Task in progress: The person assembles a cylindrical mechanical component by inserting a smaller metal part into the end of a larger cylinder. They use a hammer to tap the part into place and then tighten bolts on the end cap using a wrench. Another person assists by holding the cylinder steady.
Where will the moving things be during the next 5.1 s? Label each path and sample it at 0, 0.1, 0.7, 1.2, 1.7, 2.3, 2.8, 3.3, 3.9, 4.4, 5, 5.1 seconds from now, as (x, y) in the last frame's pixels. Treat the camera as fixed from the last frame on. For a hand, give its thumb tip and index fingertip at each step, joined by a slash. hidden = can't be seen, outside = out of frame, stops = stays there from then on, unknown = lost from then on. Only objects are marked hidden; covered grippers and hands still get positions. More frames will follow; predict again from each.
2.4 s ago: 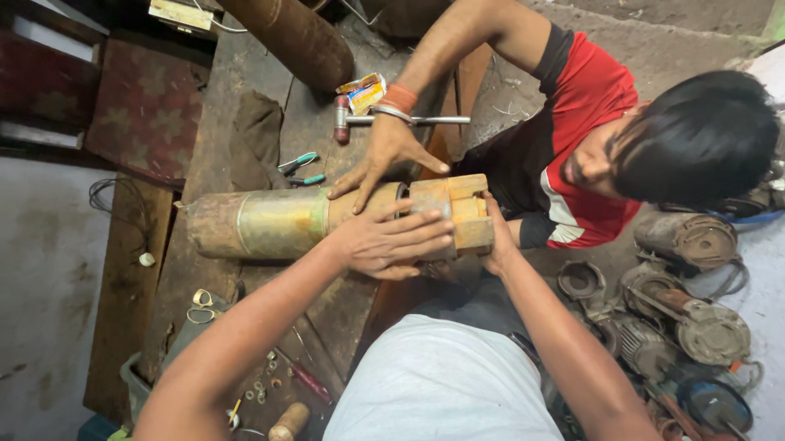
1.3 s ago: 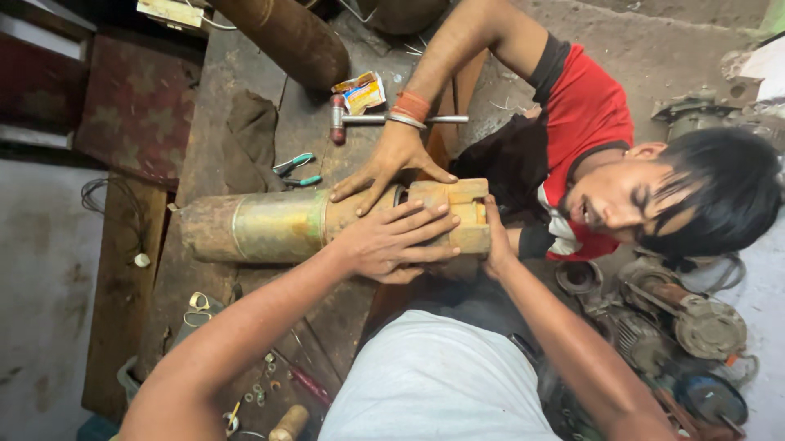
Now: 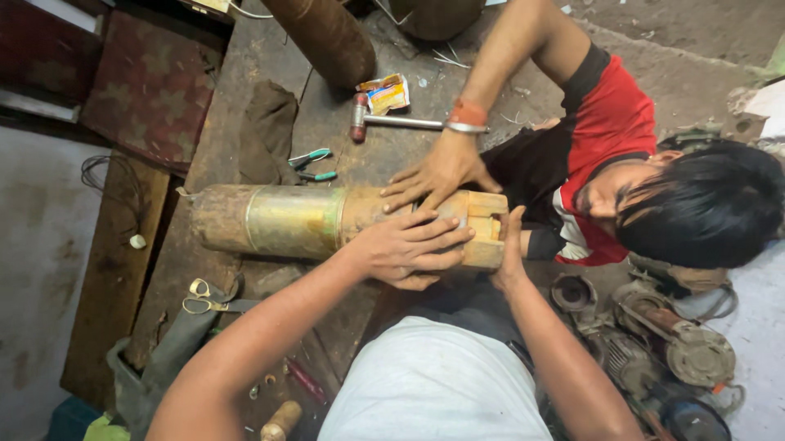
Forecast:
large rusty metal cylinder: (300, 222) (302, 218) (303, 222) (311, 221) (314, 222) (312, 222) (313, 221) (312, 215) (309, 217) (310, 222) (291, 244) (288, 247)
slotted metal end cap: (469, 229) (471, 227) (464, 229) (468, 231) (469, 232) (471, 232) (470, 232) (473, 226) (469, 226) (469, 222) (451, 226) (447, 226)
left hand: (435, 276)/(459, 252) (437, 275)/(460, 252) (421, 228)/(407, 188) (431, 214)/(427, 182) (429, 215)/(427, 187) (429, 214)/(422, 184) (435, 223)/(435, 194) (454, 260)/(479, 230) (453, 262)/(471, 233) (455, 256)/(468, 229) (385, 243)/(364, 225) (387, 258)/(366, 242)
right hand: (521, 211)/(479, 204) (520, 210)/(476, 205) (517, 207)/(473, 202) (522, 211)/(475, 208) (522, 214)/(473, 210) (522, 213)/(485, 200) (522, 211)/(487, 193) (521, 208)/(490, 194) (512, 205)/(466, 207) (504, 198)/(455, 203) (494, 185)/(458, 194) (490, 184)/(455, 192)

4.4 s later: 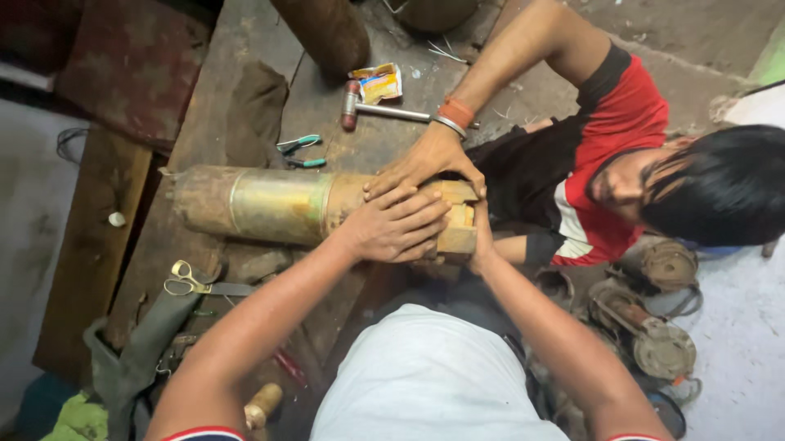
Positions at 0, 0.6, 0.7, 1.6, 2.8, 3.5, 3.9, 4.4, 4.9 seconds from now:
large rusty metal cylinder: (288, 206) (268, 228) (265, 230) (290, 216) (240, 267) (243, 264) stops
slotted metal end cap: (446, 218) (429, 222) (426, 222) (424, 217) (399, 238) (400, 237) stops
heavy wooden-handled hammer: (270, 288) (270, 288) (270, 288) (274, 304) (524, 346) (507, 327) (469, 316) (467, 311) (504, 329)
left hand: (429, 249)/(442, 223) (361, 231)/(341, 211) (362, 246)/(341, 228) (290, 306)/(271, 317) (364, 289)/(381, 256) (364, 277)/(381, 257) stops
right hand: (482, 198)/(435, 200) (473, 184)/(439, 192) (469, 183)/(436, 190) (473, 175)/(472, 162) (503, 343)/(510, 327) (491, 331)/(489, 311) (443, 332)/(446, 311) (442, 334)/(454, 314) (470, 370)/(487, 317)

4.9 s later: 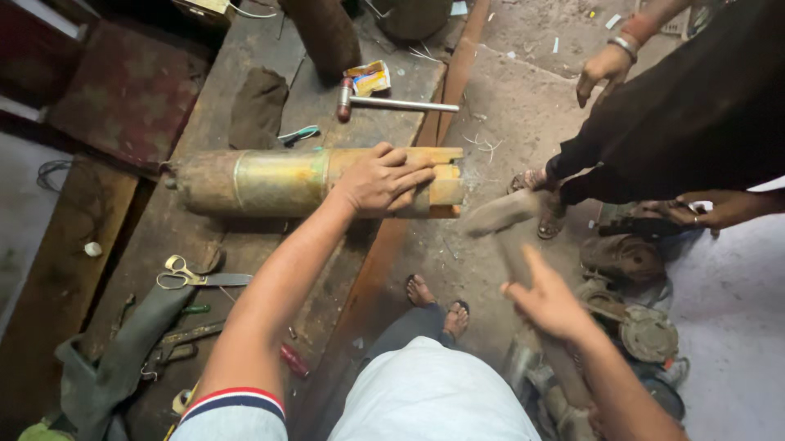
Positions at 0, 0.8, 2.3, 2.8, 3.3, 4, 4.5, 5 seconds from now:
large rusty metal cylinder: (287, 183) (278, 180) (318, 166) (308, 177) (298, 186) (296, 189) (293, 190) (297, 175)
slotted metal end cap: (434, 181) (434, 182) (466, 169) (453, 176) (443, 180) (437, 180) (434, 186) (436, 178)
heavy wooden-handled hammer: (527, 276) (316, 276) stops
left hand: (410, 197)/(430, 174) (404, 190)/(418, 167) (245, 230)/(227, 210) (220, 181)/(227, 177) (221, 198)/(226, 193) (219, 202)/(220, 204) (219, 197)/(224, 197) (206, 166)/(194, 148)
right hand: (505, 291)/(520, 248) (472, 201)/(464, 200) (480, 118)/(459, 143) (460, 120)/(440, 137) (448, 128)/(430, 148) (444, 133)/(425, 149) (444, 136)/(426, 153) (454, 129)/(431, 152)

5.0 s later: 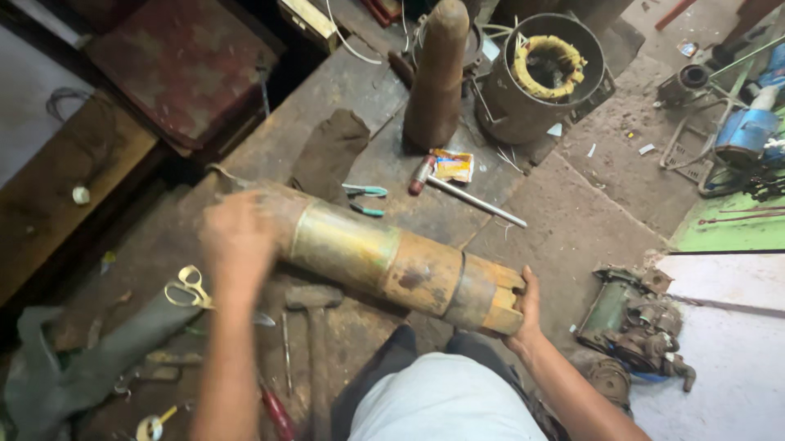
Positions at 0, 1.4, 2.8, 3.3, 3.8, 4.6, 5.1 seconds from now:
large rusty metal cylinder: (352, 250) (374, 252) (357, 235) stops
slotted metal end cap: (487, 296) (528, 307) (498, 303) (489, 308) (521, 343) (541, 320) (532, 312)
small metal nut: hidden hidden hidden hidden (479, 388) (559, 284) (550, 287)
left hand: (268, 228)/(260, 204) (517, 346)/(501, 298) (247, 378)/(241, 373) (202, 365)/(184, 364) (494, 397)/(489, 374) (565, 340)/(525, 334) (540, 323)/(527, 326)
right hand: (527, 270)/(490, 270) (563, 271)/(528, 265) (531, 283)/(532, 263) (526, 296)/(530, 275) (512, 405)/(495, 397) (567, 288)/(555, 278) (551, 293)/(549, 282)

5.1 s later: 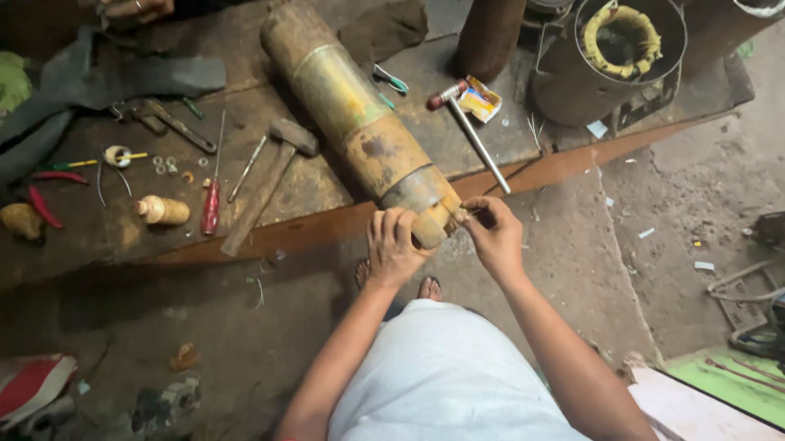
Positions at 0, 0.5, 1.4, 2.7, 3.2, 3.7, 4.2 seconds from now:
small metal nut: (464, 213) (438, 216) (442, 214) stops
right hand: (462, 218)/(466, 209) (440, 217)/(450, 213) (442, 217)/(450, 211) stops

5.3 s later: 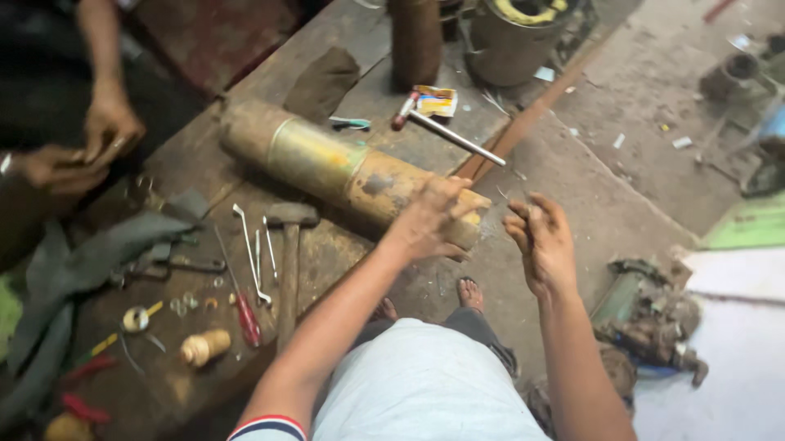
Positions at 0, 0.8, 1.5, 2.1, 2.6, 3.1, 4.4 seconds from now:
left hand: (464, 258)/(479, 199) (440, 250)/(446, 184) (439, 242)/(442, 178) stops
right hand: (532, 215)/(525, 208) (441, 252)/(448, 236) (446, 249)/(450, 238) (445, 247)/(457, 235) (438, 253)/(444, 237) (432, 261)/(442, 236) (450, 243)/(448, 235)

